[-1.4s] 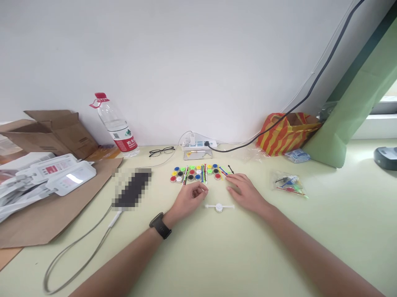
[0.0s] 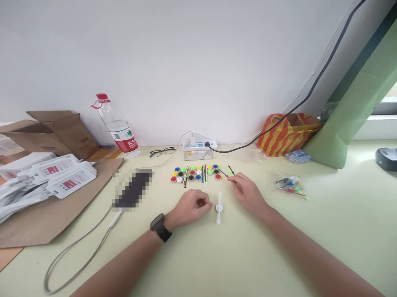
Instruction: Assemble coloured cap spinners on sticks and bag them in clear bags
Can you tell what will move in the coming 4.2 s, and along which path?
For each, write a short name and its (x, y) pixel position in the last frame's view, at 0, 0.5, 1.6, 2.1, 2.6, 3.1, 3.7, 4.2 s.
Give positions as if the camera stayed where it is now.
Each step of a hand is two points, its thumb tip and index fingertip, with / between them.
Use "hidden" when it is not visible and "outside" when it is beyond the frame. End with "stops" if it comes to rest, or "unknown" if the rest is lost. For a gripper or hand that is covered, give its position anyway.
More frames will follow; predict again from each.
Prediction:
red arrow stick: (233, 181) (241, 173) (227, 179) (228, 187) (226, 199) (215, 213) (218, 210) hidden
red cap: (218, 177) (218, 177) (217, 176) (217, 189) (215, 207) (217, 213) stops
left hand: (212, 203)/(208, 211) (221, 214)/(227, 209) (211, 193)/(211, 195) (211, 192)/(211, 191) (221, 219)/(218, 209) (222, 223)/(221, 214) (219, 213)/(223, 214) (220, 213)/(219, 211)
right hand: (236, 183)/(227, 181) (242, 175)/(235, 168) (232, 184)/(226, 185) (235, 188)/(232, 193) (232, 196)/(233, 204) (222, 211)/(221, 208) (221, 214)/(221, 213) (220, 214)/(218, 209)

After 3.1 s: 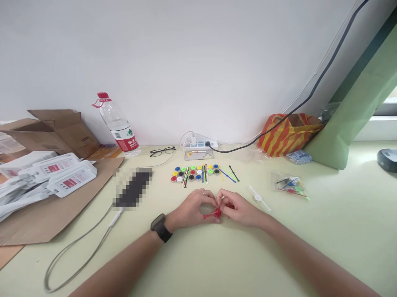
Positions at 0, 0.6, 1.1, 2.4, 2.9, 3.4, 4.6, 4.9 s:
red arrow stick: (215, 213) (219, 210) hidden (215, 205) (217, 202) (217, 202) stops
left hand: (222, 223)/(222, 214) (220, 213)/(223, 214) (221, 213)/(220, 211) (222, 213)/(221, 208) (220, 205)/(220, 204) (218, 201)/(218, 199) (205, 181)/(204, 186) (205, 182)/(205, 187)
right hand: (223, 211)/(222, 208) (222, 214)/(222, 213) (220, 214)/(219, 209) (220, 206)/(221, 203) (215, 205)/(219, 200) (219, 202)/(221, 199) (237, 188)/(228, 181) (236, 188)/(230, 184)

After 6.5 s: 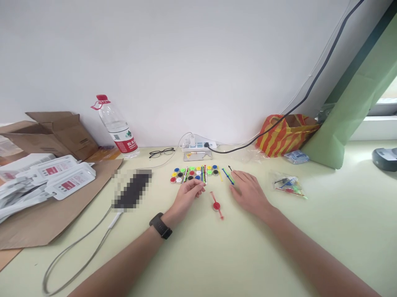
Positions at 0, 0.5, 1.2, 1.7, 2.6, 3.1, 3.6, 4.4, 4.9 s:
red arrow stick: (216, 205) (216, 205) (216, 205) (216, 205) (236, 212) (246, 205) (260, 194) stops
red cap: (216, 206) (216, 206) (216, 206) (216, 206) (236, 211) hidden hidden (260, 196) (260, 196)
black arrow stick: (233, 172) (239, 171) (241, 170) (234, 179) (234, 170) (215, 186) (232, 174) (225, 180) (225, 180)
left hand: (206, 183)/(205, 188) (206, 184)/(205, 188) (206, 184)/(206, 188) (207, 185)/(206, 189) (229, 218)/(233, 211) (215, 221)/(213, 226) (218, 222)/(211, 225) (221, 221)/(213, 226) (221, 220)/(213, 226)
right hand: (233, 186)/(229, 174) (239, 173)/(237, 171) (241, 170)/(237, 171) (232, 179)/(227, 180) (240, 175)/(239, 173) (223, 188)/(221, 190) (235, 177)/(236, 176) (224, 190)/(220, 181) (224, 189)/(221, 184)

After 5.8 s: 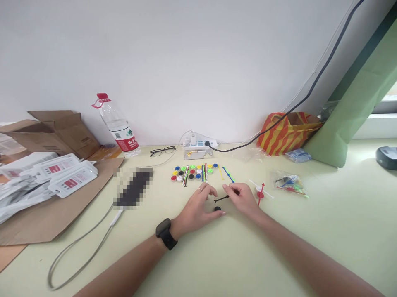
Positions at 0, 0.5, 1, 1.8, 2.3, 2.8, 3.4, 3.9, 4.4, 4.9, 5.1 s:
black arrow stick: (225, 198) (215, 198) (213, 195) (213, 200) stops
black cap: (218, 210) (215, 202) stops
yellow arrow stick: (223, 175) (223, 175) (223, 175) (223, 175) (223, 175) (223, 175) (223, 175) (223, 175) (223, 175) (229, 182) (230, 183)
left hand: (223, 214)/(218, 199) (220, 206)/(221, 198) (218, 204)/(218, 198) (217, 204)/(218, 202) (215, 205)/(215, 209) (209, 200)/(215, 191) (202, 188)/(208, 185) (198, 179)/(201, 187) stops
right hand: (224, 186)/(237, 197) (222, 195)/(223, 203) (219, 197)/(215, 196) (224, 201)/(221, 205) (223, 201)/(218, 208) (226, 187)/(223, 179) (235, 177)/(236, 183) (238, 189)/(224, 181) (233, 185)/(225, 182) (235, 183)/(227, 184) (235, 183)/(226, 181)

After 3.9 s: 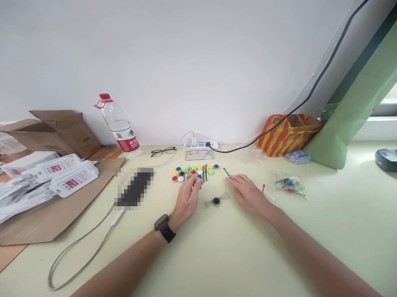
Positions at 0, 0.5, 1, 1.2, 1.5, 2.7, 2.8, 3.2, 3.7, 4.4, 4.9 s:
yellow arrow stick: (223, 174) (223, 174) (230, 183) (231, 184) (235, 190) (227, 176) (225, 175) (221, 175) (222, 171) (219, 171) (219, 171)
right hand: (239, 190)/(225, 182) (234, 185)/(225, 182) (236, 184)/(228, 185) (236, 184)/(227, 181) (235, 186)/(232, 189) (230, 184)/(222, 177) (227, 185)/(219, 177) (223, 187)/(217, 178) (223, 183)/(218, 173) (220, 183)/(215, 173) (219, 182)/(214, 175)

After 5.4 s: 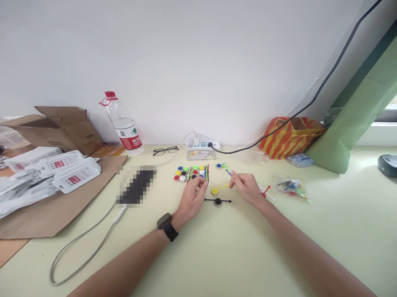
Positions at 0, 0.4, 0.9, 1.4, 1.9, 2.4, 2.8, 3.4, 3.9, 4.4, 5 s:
black arrow stick: (218, 200) (217, 200) (234, 194) (240, 193) (247, 193) (255, 192) (255, 192) (255, 192) hidden hidden hidden
black cap: (218, 201) (218, 201) hidden hidden hidden (254, 192) (254, 192) (254, 192) hidden hidden hidden
yellow arrow stick: (225, 186) (218, 184) (227, 181) (234, 176) (222, 190) (223, 197) (222, 201) (221, 202) stops
yellow cap: (215, 191) (211, 189) (213, 193) (221, 202) (222, 206) (222, 206) (223, 206) (221, 206) stops
left hand: (206, 183)/(208, 188) (204, 190)/(209, 185) (210, 188)/(212, 190) (219, 202)/(221, 199) (217, 195)/(219, 189) (220, 198)/(221, 202) (220, 202)/(222, 205) (221, 202)/(221, 200) (215, 191)/(215, 190) (209, 182)/(210, 187) (208, 182)/(210, 188)
right hand: (231, 174)/(230, 189) (220, 196)/(220, 193) (238, 195)/(232, 190) (239, 181)/(234, 183) (231, 194)/(228, 198) (229, 198)/(225, 196) (226, 205)/(225, 203) (221, 202)/(224, 202) (227, 195)/(227, 194) (238, 177)/(237, 188) (234, 186)/(230, 181)

